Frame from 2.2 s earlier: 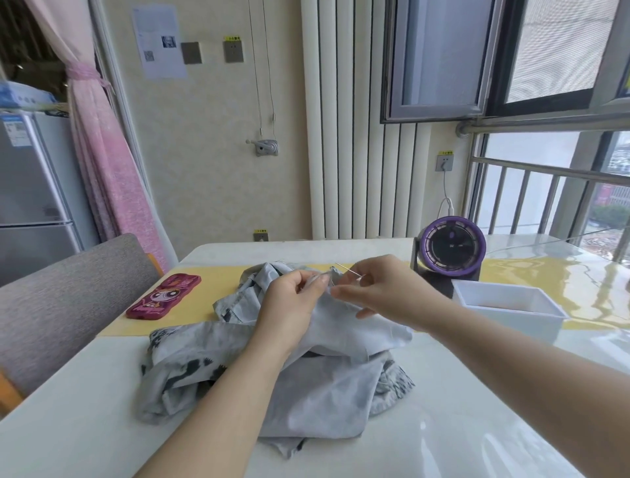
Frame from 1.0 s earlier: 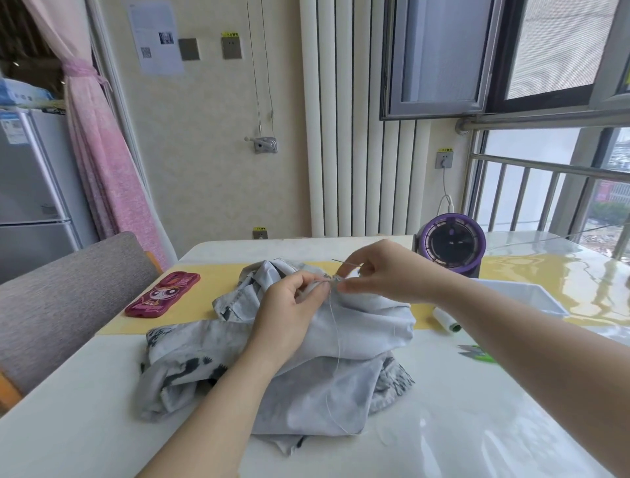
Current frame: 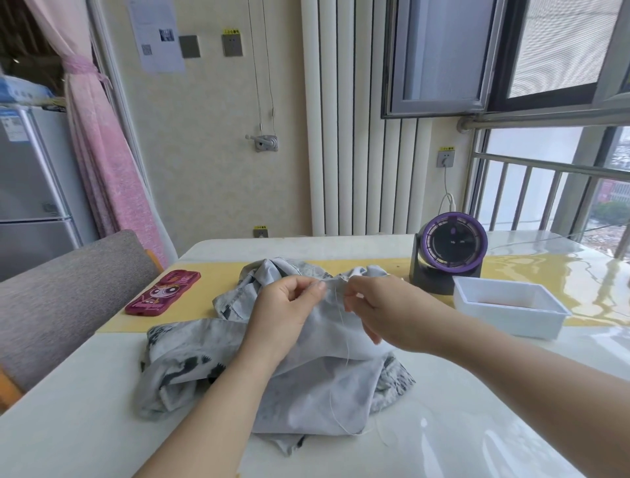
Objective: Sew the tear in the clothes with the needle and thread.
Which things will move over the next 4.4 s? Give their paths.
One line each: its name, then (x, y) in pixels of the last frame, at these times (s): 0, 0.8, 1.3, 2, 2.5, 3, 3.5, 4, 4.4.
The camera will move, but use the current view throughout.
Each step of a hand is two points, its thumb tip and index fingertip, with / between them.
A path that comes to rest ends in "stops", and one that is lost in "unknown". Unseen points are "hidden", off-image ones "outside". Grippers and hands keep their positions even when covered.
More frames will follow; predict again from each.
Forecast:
sewing needle with white thread: (344, 282) (343, 279) (335, 276) (334, 271) (359, 244) (373, 246) (357, 250) (388, 257) (354, 241)
left hand: (322, 280)/(326, 285) (328, 279)/(330, 287) (321, 275)/(327, 282) (335, 283)/(340, 290) (335, 286)/(340, 296) (326, 280)/(329, 295) (327, 282)/(330, 296) (326, 280)/(329, 292) (329, 284)/(334, 293)
right hand: (351, 289)/(350, 308) (354, 283)/(352, 302) (337, 290)/(335, 292) (340, 267)/(333, 282) (356, 238)/(352, 243) (370, 244)/(375, 252) (372, 244)/(371, 253) (407, 249)/(405, 253) (367, 240)/(364, 244)

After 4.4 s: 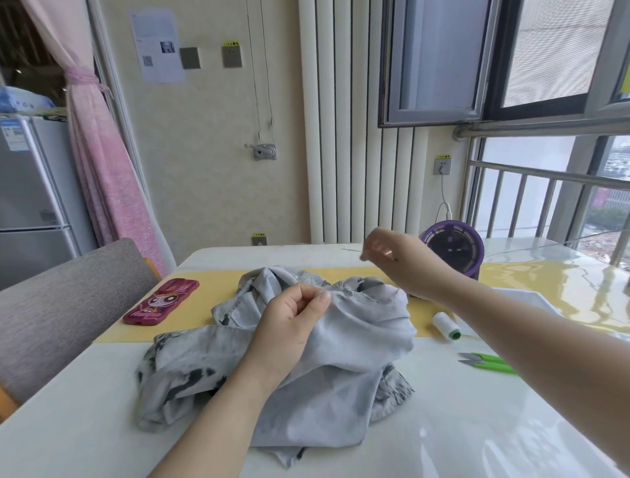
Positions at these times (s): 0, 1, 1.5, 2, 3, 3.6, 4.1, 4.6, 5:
sewing needle with white thread: (352, 250) (341, 280) (336, 281) (332, 281) (314, 289) (355, 220) (324, 268) (317, 265) (318, 294)
left hand: (328, 293)/(332, 302) (321, 290)/(326, 297) (323, 291)/(328, 297) (323, 290)/(328, 298) (321, 280)/(330, 279) (295, 274)/(305, 282) (294, 270)/(299, 280) (304, 275)/(313, 279) (308, 270)/(308, 283)
right hand: (365, 249)/(362, 253) (350, 278)/(342, 281) (344, 274)/(338, 276) (343, 275)/(336, 276) (326, 281)/(317, 281) (350, 229)/(359, 233) (325, 284)/(336, 287) (313, 260)/(321, 271) (318, 309)/(325, 327)

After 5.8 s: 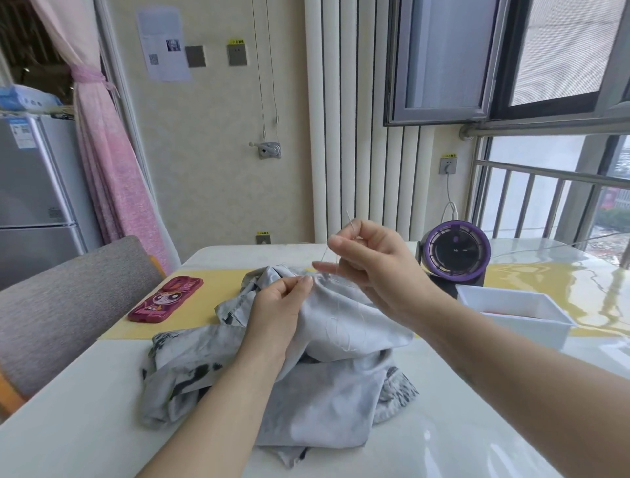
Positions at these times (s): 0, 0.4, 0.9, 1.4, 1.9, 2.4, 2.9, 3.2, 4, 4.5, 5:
sewing needle with white thread: (351, 223) (345, 238) (348, 252) (347, 276) (339, 297) (335, 293) (321, 291) (325, 269) (346, 251) (372, 224) (377, 249)
left hand: (309, 274)/(317, 280) (309, 277)/(317, 285) (318, 285)/(321, 289) (326, 287)/(330, 288) (322, 287)/(327, 287) (330, 291)/(337, 295) (317, 281)/(321, 280) (321, 282)/(327, 285) (324, 286)/(331, 293) (322, 285)/(328, 289) (311, 279)/(318, 284)
right hand: (325, 241)/(340, 250) (330, 255)/(332, 257) (338, 279)/(347, 284) (353, 268)/(354, 286) (354, 297)/(352, 318) (344, 294)/(339, 317) (327, 301)/(320, 301) (333, 277)/(337, 274) (354, 255)/(355, 269) (368, 217)/(359, 233) (398, 248)/(398, 252)

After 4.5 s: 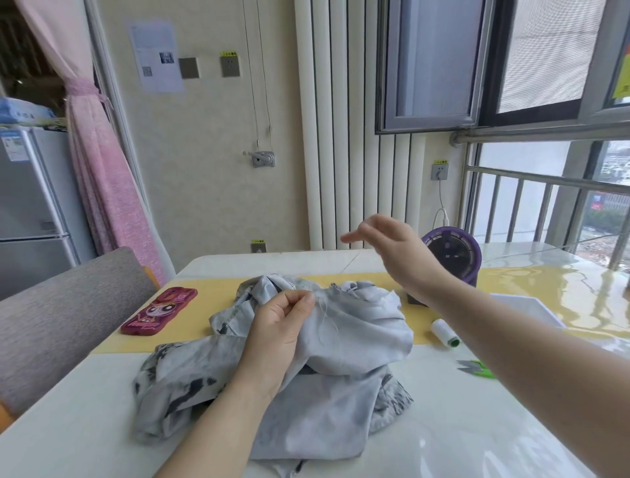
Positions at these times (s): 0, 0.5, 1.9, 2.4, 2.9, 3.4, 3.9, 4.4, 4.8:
sewing needle with white thread: (363, 233) (370, 257) (342, 270) (343, 291) (363, 313) (357, 316) (355, 317) (347, 311) (354, 313)
left hand: (314, 294)/(320, 299) (304, 289)/(311, 293) (329, 305)/(334, 309) (347, 323)/(351, 332) (342, 321)/(349, 327) (344, 323)/(350, 333) (345, 323)/(351, 334) (347, 320)/(355, 330) (344, 318)/(352, 326)
right hand: (359, 226)/(350, 242) (390, 255)/(390, 259) (341, 269)/(341, 269) (354, 295)/(354, 295) (368, 307)/(357, 314) (366, 307)/(352, 317) (368, 307)/(352, 318) (356, 306)/(341, 308) (361, 306)/(352, 311)

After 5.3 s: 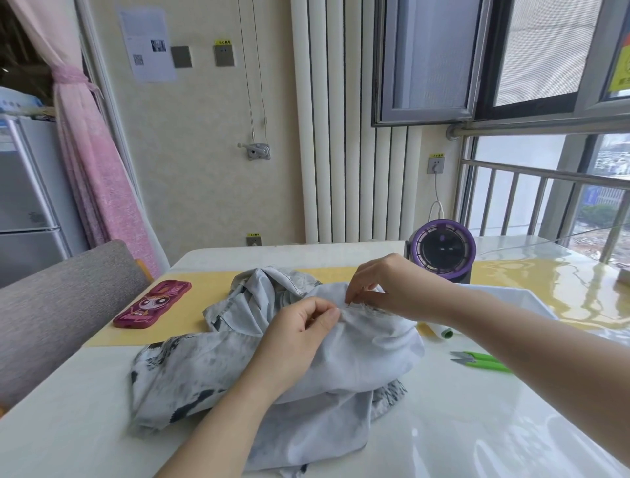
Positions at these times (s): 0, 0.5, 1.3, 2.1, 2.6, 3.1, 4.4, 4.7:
gray patterned garment: (282, 369) (282, 369) (283, 368) (282, 367) (280, 367) (282, 368) (301, 358) (284, 374)
sewing needle with white thread: (348, 305) (335, 302) (332, 241) (370, 234) (354, 276) (366, 254) (352, 239) (359, 307)
left hand: (338, 308)/(344, 317) (334, 304)/(346, 312) (322, 290)/(330, 303) (320, 291)/(329, 299) (316, 288)/(323, 295) (313, 289)/(320, 300) (311, 245)/(310, 253) (331, 326)/(329, 331)
right hand: (355, 297)/(344, 303) (345, 302)/(333, 298) (327, 254)/(351, 255) (337, 250)/(345, 258) (326, 306)/(336, 310) (323, 284)/(334, 292) (338, 257)/(353, 254) (350, 322)/(360, 315)

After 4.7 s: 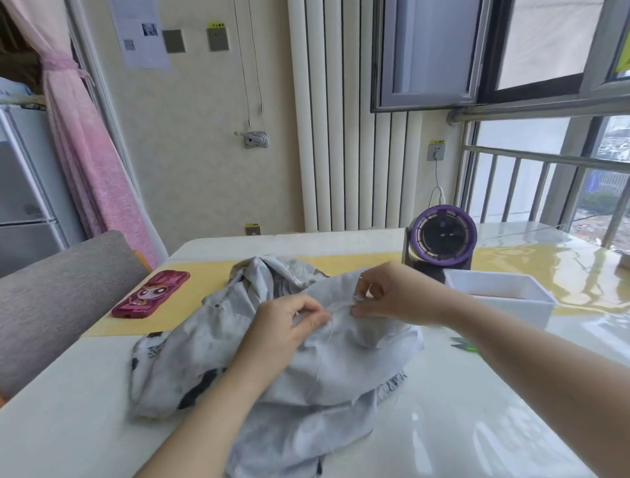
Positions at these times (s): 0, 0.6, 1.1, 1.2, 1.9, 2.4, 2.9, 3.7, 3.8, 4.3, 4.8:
sewing needle with white thread: (358, 294) (348, 304) (340, 322) (340, 321) (339, 317) (334, 310) (333, 310) (332, 310) (332, 311) (333, 310) (324, 299)
left hand: (330, 314)/(328, 318) (327, 313)/(331, 318) (327, 310)/(331, 314) (327, 309)/(331, 314) (331, 308)/(335, 311) (322, 301)/(327, 302) (323, 302)/(328, 302) (323, 302)/(328, 303) (323, 302)/(328, 304) (330, 304)/(331, 307) (315, 299)/(319, 299)
right hand: (349, 309)/(359, 302) (363, 285)/(342, 294) (355, 320)/(348, 335) (355, 318)/(344, 333) (354, 314)/(340, 328) (348, 307)/(342, 332) (346, 307)/(338, 333) (346, 306)/(336, 331) (345, 306)/(338, 331) (346, 308)/(339, 333) (332, 300)/(330, 311)

